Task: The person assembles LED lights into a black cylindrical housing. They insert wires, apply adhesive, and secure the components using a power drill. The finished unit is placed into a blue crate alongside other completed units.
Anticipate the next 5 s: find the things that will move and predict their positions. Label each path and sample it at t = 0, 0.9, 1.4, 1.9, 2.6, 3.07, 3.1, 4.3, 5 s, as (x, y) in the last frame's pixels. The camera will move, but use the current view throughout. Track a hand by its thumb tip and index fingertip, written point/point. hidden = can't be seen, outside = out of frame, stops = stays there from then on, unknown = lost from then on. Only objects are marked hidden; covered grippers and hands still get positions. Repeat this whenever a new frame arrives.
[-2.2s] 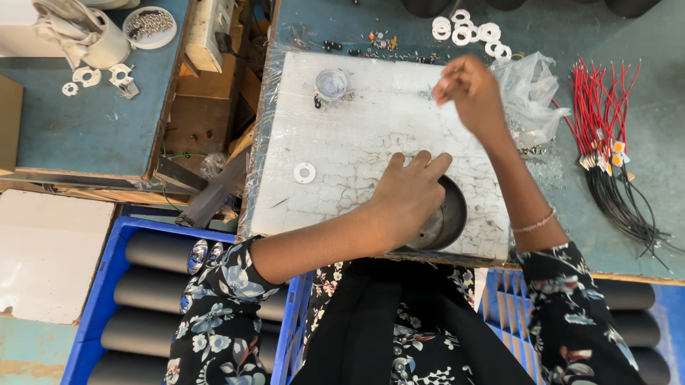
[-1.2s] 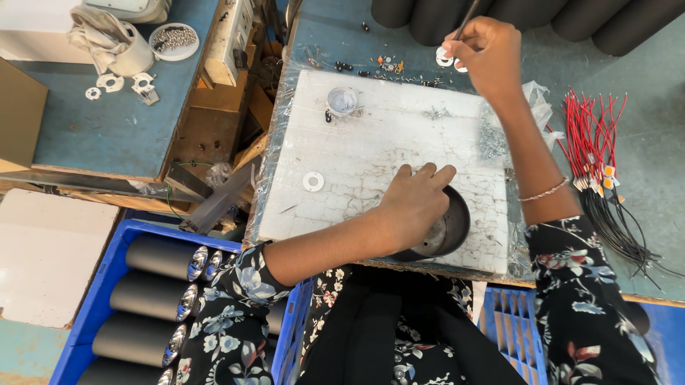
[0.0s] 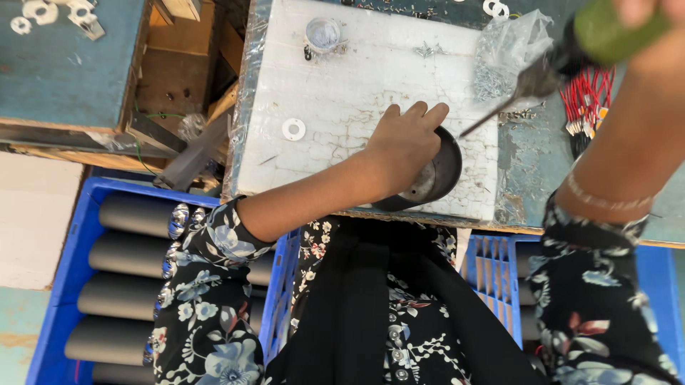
green electric screwdriver: (605, 32) (553, 114) (539, 108) (588, 98) (643, 40) (615, 58) (615, 58) (561, 74) (560, 81)
black cylindrical housing with LED: (424, 171) (426, 158) (428, 160) (413, 163) stops
left hand: (402, 171)/(409, 159) (411, 162)/(413, 157) (415, 159)/(421, 151) (399, 188)/(423, 161) (409, 127)/(413, 108) (416, 125)/(416, 115) (416, 127)/(416, 116) (418, 127)/(420, 123) (344, 123)/(344, 123)
right hand: outside (645, 166)/(556, 86) (638, 166)/(528, 89) outside/(653, 88) outside/(593, 50) outside/(577, 70) outside/(574, 70) (677, 60)/(576, 75) (646, 40)/(599, 67)

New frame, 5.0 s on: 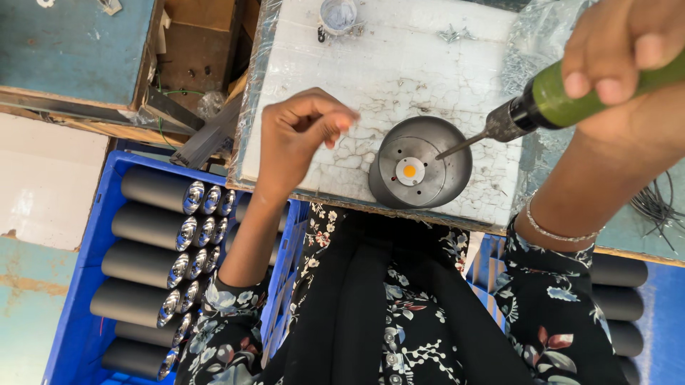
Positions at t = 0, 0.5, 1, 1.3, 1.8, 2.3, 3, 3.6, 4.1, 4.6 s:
green electric screwdriver: (599, 83) (608, 75) (603, 72) (603, 71) (606, 71) (609, 72) (601, 93) (591, 97) (577, 94) (568, 81)
left hand: (351, 120)/(351, 120) (422, 167)/(411, 157) (425, 162)/(401, 154) (423, 159)/(401, 154) (423, 229)/(363, 138) (408, 227)/(389, 118) (401, 198)/(384, 185) (385, 188)/(367, 192) (385, 204)/(364, 194) (390, 183)/(371, 188)
right hand: outside/(650, 69) outside outside/(677, 53) outside/(679, 53) outside/(670, 53) outside/(667, 56) outside/(646, 93) outside/(646, 42) outside/(580, 60) outside/(544, 63)

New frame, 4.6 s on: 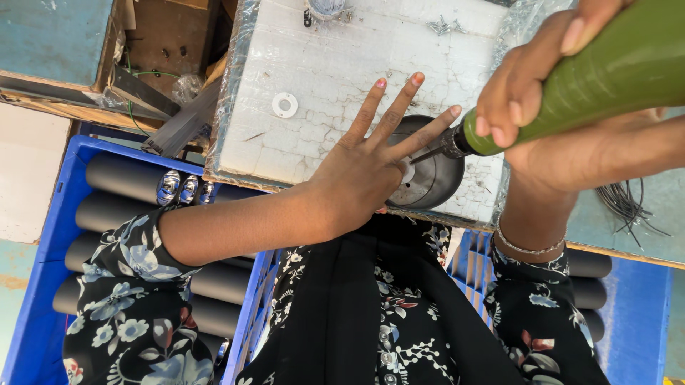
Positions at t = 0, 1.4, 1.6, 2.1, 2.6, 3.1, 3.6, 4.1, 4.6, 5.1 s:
green electric screwdriver: (589, 80) (582, 97) (582, 86) (577, 82) (570, 78) (583, 121) (561, 40) outside stops
black cylindrical housing with LED: (422, 164) (417, 171) (417, 172) (415, 163) (416, 164) (411, 163) (418, 160) (392, 200) (602, 287) (550, 304)
left hand: (384, 179)/(364, 184) (409, 231)/(407, 119) (411, 227)/(399, 121) (414, 218)/(392, 114) (415, 219)/(394, 115) (416, 217)/(389, 114) (418, 213)/(390, 116) (438, 238)/(423, 124) (492, 218)/(487, 133) (365, 144)/(357, 147)
right hand: outside/(559, 61) outside/(525, 70) outside/(527, 71) outside/(525, 63) outside/(510, 66) (458, 106)/(533, 71) (495, 48)/outside unknown

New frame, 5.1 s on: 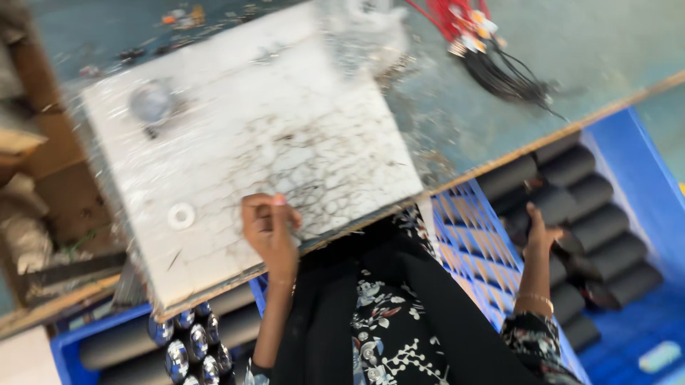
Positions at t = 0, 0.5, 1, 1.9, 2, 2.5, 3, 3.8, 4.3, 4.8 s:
empty black cylindrical housing: hidden hidden outside (302, 160) (267, 202) (256, 194) (265, 198) (284, 204) (288, 202) (287, 192)
left hand: (279, 197)/(274, 203) (295, 202)/(296, 220) (291, 194)/(290, 219) (306, 212)/(229, 177) (307, 213)/(220, 179) (307, 209)/(218, 173) (322, 231)/(263, 160) (322, 237)/(255, 159) (193, 212)/(188, 206) (261, 221)/(261, 219)
right hand: (530, 198)/(562, 217) (533, 148)/(555, 143) outside (353, 115)/(335, 128) (340, 131)/(332, 146) (340, 116)/(339, 135) (326, 104)/(324, 127) (328, 103)/(321, 130) (324, 103)/(326, 134) (319, 100)/(338, 134)

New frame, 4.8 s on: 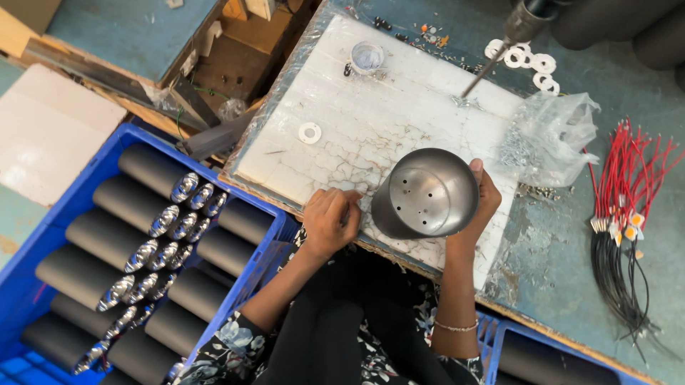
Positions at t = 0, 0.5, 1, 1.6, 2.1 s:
left hand: (352, 201)/(356, 200) (358, 209)/(359, 205) (369, 207)/(369, 203) (359, 206)/(360, 201) (359, 216)/(367, 215)
right hand: (478, 162)/(461, 197) (485, 172)/(470, 184) (509, 263)/(505, 274) (515, 249)/(513, 255) (505, 239)/(505, 252)

